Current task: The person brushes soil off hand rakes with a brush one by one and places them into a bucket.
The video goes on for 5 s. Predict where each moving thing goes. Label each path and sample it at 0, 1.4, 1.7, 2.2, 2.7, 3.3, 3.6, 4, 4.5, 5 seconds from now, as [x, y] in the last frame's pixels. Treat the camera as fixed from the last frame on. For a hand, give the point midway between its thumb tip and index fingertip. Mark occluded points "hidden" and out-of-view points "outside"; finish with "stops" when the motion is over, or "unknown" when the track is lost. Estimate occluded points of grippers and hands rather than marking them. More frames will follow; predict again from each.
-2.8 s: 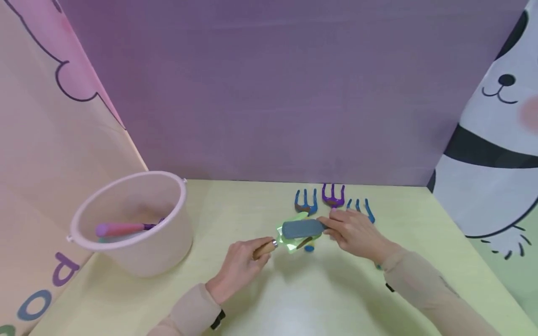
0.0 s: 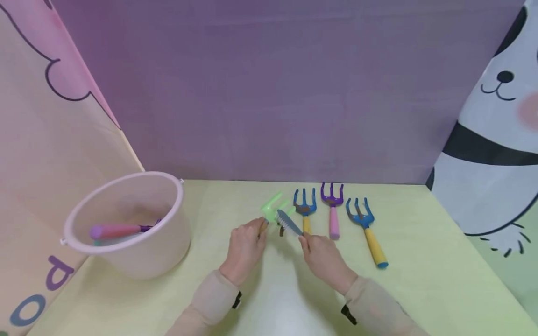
green hand fork with wooden handle: [267, 219] [257, 228] [254, 225] [260, 227] [268, 233] [282, 235] stops
grey-blue cleaning brush: [298, 231] [320, 222] [327, 220] [326, 220] [318, 225] [305, 232] [302, 233] [302, 227] [305, 222] [306, 219]
left hand: [267, 224] [253, 235] [248, 235] [256, 235] [265, 240] [278, 242] [277, 240] [277, 235] [278, 238] [277, 240]
right hand: [301, 243] [323, 229] [329, 227] [328, 226] [321, 232] [308, 235] [307, 239] [307, 231] [310, 226] [312, 225]

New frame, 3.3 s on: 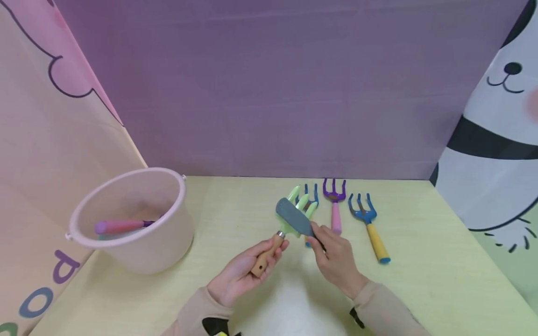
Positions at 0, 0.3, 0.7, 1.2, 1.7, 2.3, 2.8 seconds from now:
grey-blue cleaning brush: [306, 228] [303, 229] [303, 223] [306, 218] [308, 215] [316, 216] hidden
right hand: [309, 230] [308, 234] [308, 227] [311, 221] [313, 221] [321, 222] unknown

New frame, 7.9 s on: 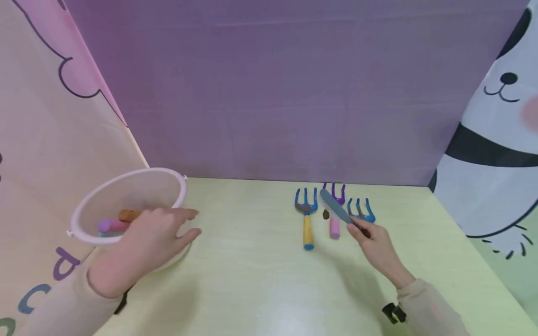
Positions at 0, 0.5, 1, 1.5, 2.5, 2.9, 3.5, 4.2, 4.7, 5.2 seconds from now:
grey-blue cleaning brush: [345, 215] [349, 216] [351, 216] [356, 218] [356, 219] [355, 220] [353, 218] [333, 219] [319, 228] [318, 226]
blue hand rake with yellow handle: [307, 219] [307, 219] [307, 219] [307, 218] [301, 216] [298, 215] [292, 215] [284, 227] [287, 231] [287, 231]
left hand: [202, 224] [260, 252] [302, 229] [311, 227] [302, 218] [299, 216] [292, 217] [280, 231] [282, 236] [283, 236]
right hand: [349, 220] [354, 222] [356, 222] [360, 222] [361, 223] [360, 224] [358, 224] [338, 227] [324, 233] [324, 232]

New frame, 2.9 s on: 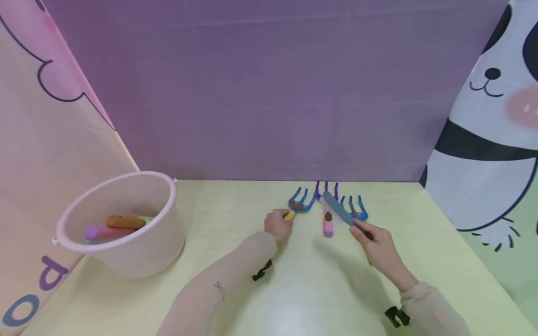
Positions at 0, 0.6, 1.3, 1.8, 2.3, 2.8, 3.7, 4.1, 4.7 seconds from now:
grey-blue cleaning brush: [347, 217] [345, 216] [326, 218] [312, 227] [311, 225] [309, 229] [313, 227] [310, 233] [319, 223]
blue hand rake with yellow handle: [291, 215] [285, 215] [276, 227] [280, 231] stops
left hand: [293, 216] [285, 217] [274, 231] [276, 236] stops
right hand: [353, 222] [350, 222] [330, 225] [317, 232] [317, 231] [313, 233] [317, 235] [318, 244] [324, 230]

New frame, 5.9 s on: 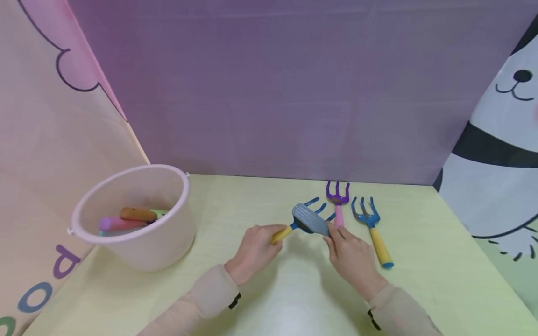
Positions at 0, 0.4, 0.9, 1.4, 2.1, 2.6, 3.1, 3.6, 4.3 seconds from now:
grey-blue cleaning brush: [321, 227] [322, 223] [339, 215] [342, 215] [347, 217] [355, 219] [357, 217] [362, 219] [368, 219]
blue hand rake with yellow handle: [290, 229] [286, 228] [279, 222] [276, 218] [271, 228] [272, 229] [257, 218] [254, 224] [170, 190]
left hand: [285, 234] [283, 233] [275, 227] [273, 222] [269, 232] [268, 233] [256, 224] [250, 229] [167, 199]
right hand: [327, 230] [329, 228] [345, 223] [347, 223] [354, 224] [361, 226] [362, 224] [367, 225] [371, 225]

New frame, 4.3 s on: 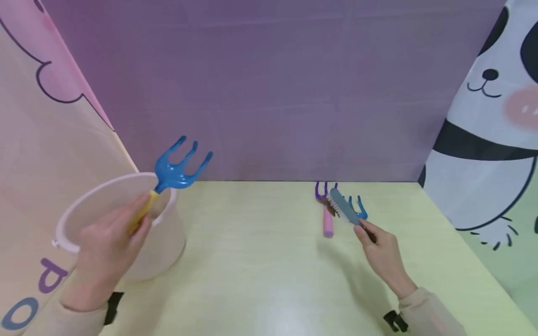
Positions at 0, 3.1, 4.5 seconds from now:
grey-blue cleaning brush: [353, 217] [358, 217] [385, 218]
blue hand rake with yellow handle: [154, 195] [144, 222] [144, 222]
right hand: [357, 222] [363, 221] [388, 223]

